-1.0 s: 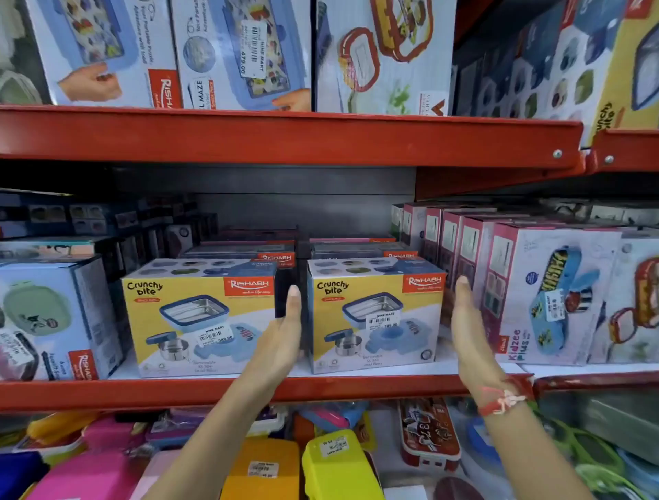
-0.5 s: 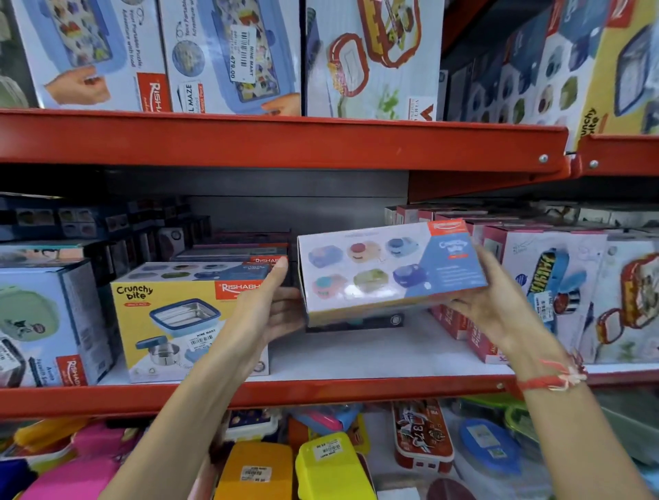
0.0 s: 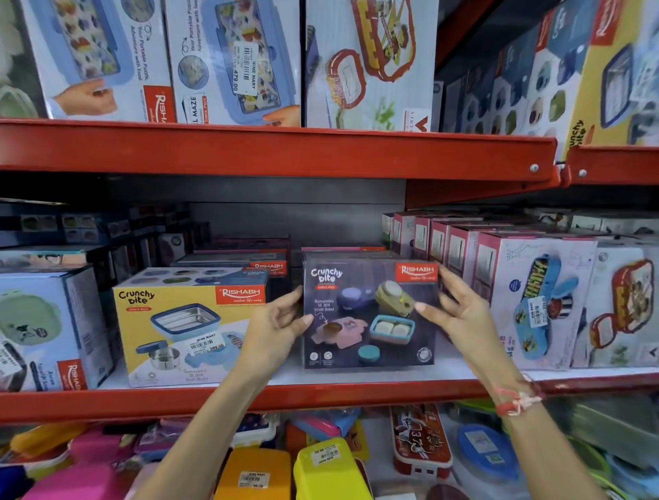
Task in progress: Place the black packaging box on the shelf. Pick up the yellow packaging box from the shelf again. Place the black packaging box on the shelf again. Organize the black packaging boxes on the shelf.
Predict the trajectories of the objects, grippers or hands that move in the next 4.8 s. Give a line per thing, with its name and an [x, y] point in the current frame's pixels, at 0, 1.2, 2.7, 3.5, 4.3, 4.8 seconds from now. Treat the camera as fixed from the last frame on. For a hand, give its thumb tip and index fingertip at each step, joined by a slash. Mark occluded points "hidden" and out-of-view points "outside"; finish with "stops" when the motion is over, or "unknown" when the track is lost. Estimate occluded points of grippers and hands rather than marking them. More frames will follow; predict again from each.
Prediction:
yellow and black Crunchy Bite box: [192, 326] [192, 326] [216, 323] [199, 328] [198, 334] [198, 334]
left hand: [306, 324]/[301, 291] [126, 336]/[112, 312] [153, 345]/[140, 309] [50, 334]/[130, 309] [92, 363]/[120, 340] [283, 335]/[291, 309]
right hand: [419, 313]/[432, 267] [268, 298]/[277, 293] [256, 330]/[280, 270] [259, 325]/[275, 298] [299, 345]/[298, 315] [427, 328]/[428, 310]

